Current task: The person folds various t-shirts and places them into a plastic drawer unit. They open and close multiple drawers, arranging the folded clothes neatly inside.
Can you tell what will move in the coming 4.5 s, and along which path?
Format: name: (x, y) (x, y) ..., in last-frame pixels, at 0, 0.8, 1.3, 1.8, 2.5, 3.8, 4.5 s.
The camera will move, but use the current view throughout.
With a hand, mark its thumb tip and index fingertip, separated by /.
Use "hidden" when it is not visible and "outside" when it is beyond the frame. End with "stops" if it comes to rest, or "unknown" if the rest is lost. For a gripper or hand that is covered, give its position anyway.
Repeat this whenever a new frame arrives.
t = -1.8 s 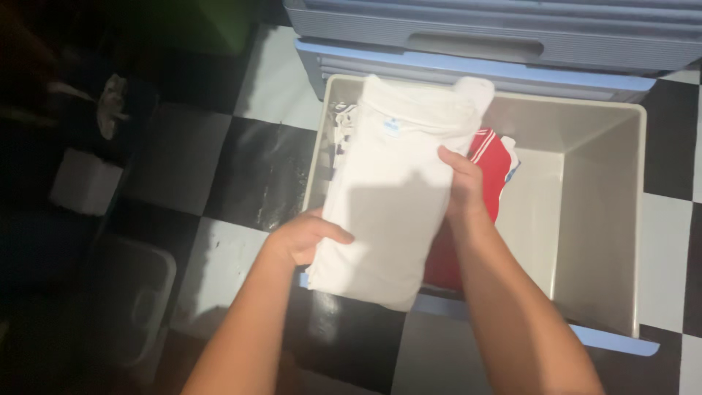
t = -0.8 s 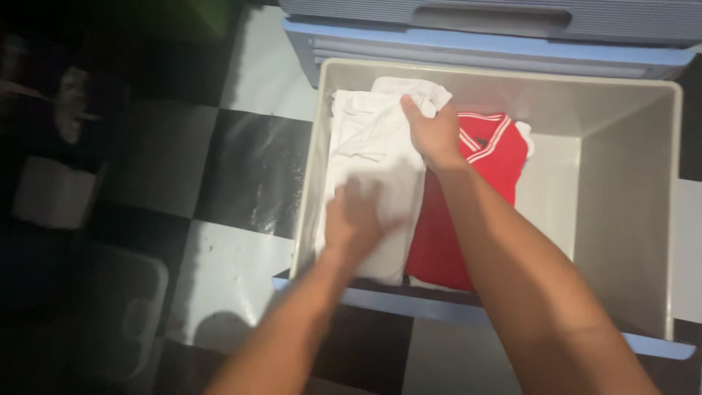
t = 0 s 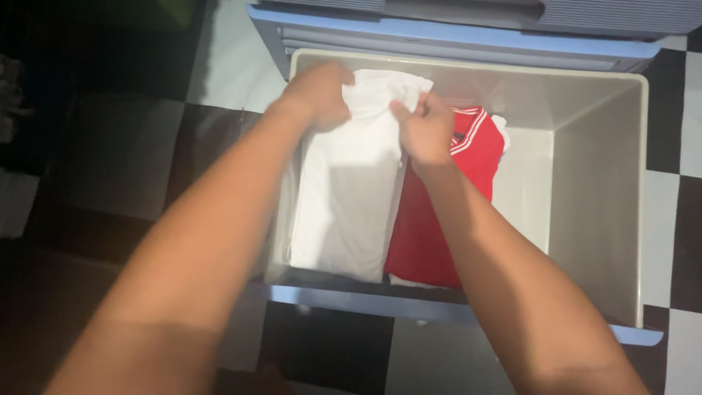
folded white t-shirt with blue label: (351, 178) (358, 172) (369, 170) (367, 173) (341, 188) (352, 174) (357, 178)
left hand: (342, 110)/(350, 82) (381, 107)/(380, 74) (379, 116)/(388, 73) (376, 138)/(382, 93) (327, 176)/(348, 164) (354, 247)/(361, 239) (390, 224)/(374, 188)
right hand: (396, 103)/(409, 102) (394, 113)/(414, 112) (343, 248)/(333, 238) (361, 187)/(367, 191) (367, 185)/(367, 146) (390, 97)/(396, 92) (384, 98)/(395, 91)

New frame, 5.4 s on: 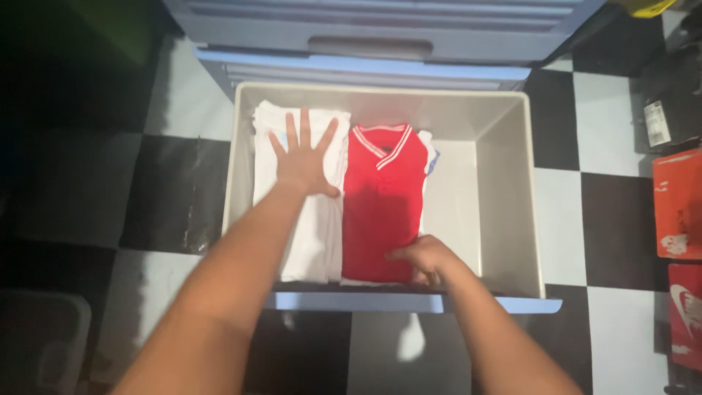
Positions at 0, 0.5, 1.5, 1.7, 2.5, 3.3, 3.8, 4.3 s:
red shirt with striped V-neck: (384, 203) (384, 203) (414, 217) (448, 225) (446, 212) stops
stack of folded white and pale pink shirts: hidden hidden (378, 192) (378, 192) (378, 192) (379, 204) (377, 218) (379, 212)
left hand: (338, 195)/(335, 119) (348, 220)/(321, 271) (364, 192)/(387, 205) (403, 173)/(429, 176) (421, 197)/(417, 201) (370, 196)/(364, 190) (396, 286)/(372, 283) (384, 218)/(340, 202)
right hand: (386, 255)/(397, 259) (386, 239)/(388, 239) (436, 256)/(417, 219) (470, 275)/(447, 230) (426, 185)/(433, 161) (424, 212)/(419, 220) (408, 240)/(408, 244) (390, 201)/(387, 200)

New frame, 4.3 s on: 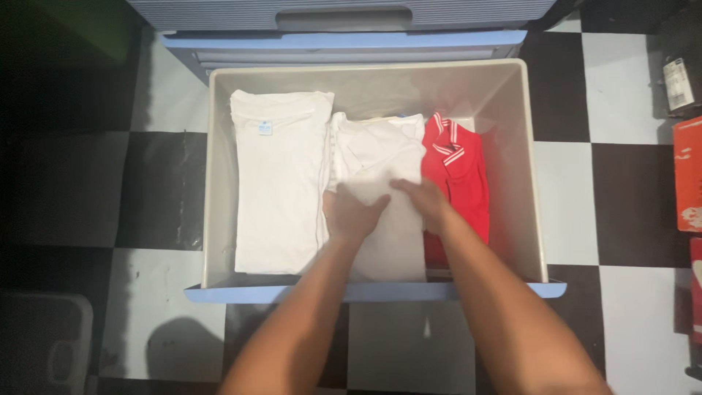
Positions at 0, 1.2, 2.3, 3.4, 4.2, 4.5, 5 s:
stack of folded white and pale pink shirts: (377, 197) (368, 179) (387, 187) (372, 127) (408, 91) (409, 161) (381, 188)
green and white striped shirt: hidden hidden (372, 252) (375, 198) (499, 184) (462, 201) (485, 250)
left hand: (388, 200)/(340, 185) (378, 147)/(330, 128) (362, 171)/(386, 186) (339, 82)/(376, 77) (345, 62)/(378, 56) (350, 110)/(382, 111) (376, 235)/(363, 228)
right hand: (393, 182)/(390, 180) (409, 142)/(417, 148) (417, 156)/(397, 173) (379, 195)/(388, 203) (511, 173)/(499, 138) (484, 190)/(503, 166) (398, 159)/(405, 149)

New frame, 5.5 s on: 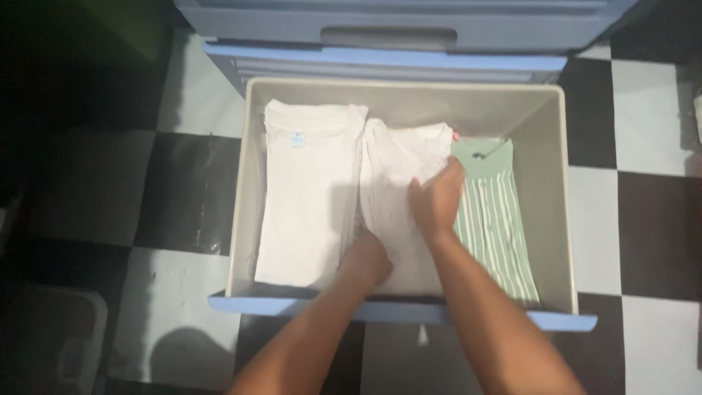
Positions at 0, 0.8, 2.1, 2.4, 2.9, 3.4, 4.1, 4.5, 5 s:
stack of folded white and pale pink shirts: (403, 206) (396, 303) (396, 303) (396, 303) (396, 303) (396, 303) (396, 303) (396, 303) hidden
plastic drawer with blue front: (404, 203) (404, 203) (383, 285) (394, 285) (390, 271) (390, 246) (381, 174) (387, 154) (380, 92)
left hand: (385, 249)/(367, 230) (363, 155)/(343, 110) (211, 271)/(209, 272) (176, 258)/(168, 264) (164, 236)/(160, 257) (187, 215)/(185, 225) (186, 212)/(172, 222) (280, 247)/(222, 237) (262, 118)/(140, 97)
right hand: (409, 178)/(442, 157) (364, 182)/(378, 143) (540, 269)/(549, 279) (639, 264)/(628, 265) (633, 247)/(616, 251) (631, 226)/(616, 233) (605, 234)/(612, 239) (455, 264)/(532, 262) (466, 122)/(559, 118)

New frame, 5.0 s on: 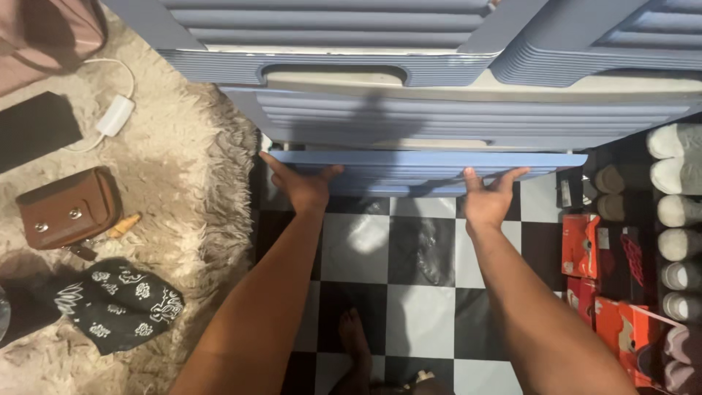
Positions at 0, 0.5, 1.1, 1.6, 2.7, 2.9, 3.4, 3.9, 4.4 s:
plastic drawer with blue front: (422, 165) (409, 160) (411, 156) stops
plastic drawer with blue front: (414, 179) (414, 179) (414, 179) (414, 179) (397, 200) (396, 217) stops
left hand: (342, 172)/(262, 156) (303, 135)/(282, 146) (351, 151)/(286, 141) (355, 207)/(321, 182) (303, 230)/(273, 220) (300, 267)/(271, 256) (318, 266)/(283, 224) (344, 280)/(326, 222) (337, 279)/(321, 226)
right hand: (468, 175)/(524, 175) (464, 156)/(524, 154) (469, 152)/(531, 151) (456, 193)/(484, 185) (498, 240)/(516, 227) (497, 276)/(515, 265) (485, 281)/(518, 249) (448, 283)/(473, 232) (449, 288)/(473, 237)

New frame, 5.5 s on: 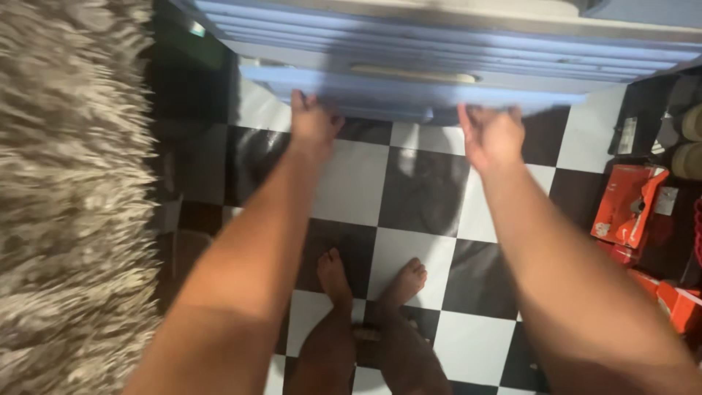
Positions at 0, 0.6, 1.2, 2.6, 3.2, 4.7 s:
plastic drawer with blue front: (408, 93) (458, 220) stops
left hand: (329, 111)/(302, 88) (304, 104)/(319, 89) outside/(99, 158) unknown
right hand: (480, 114)/(511, 93) (518, 133)/(496, 125) outside/(588, 184) unknown

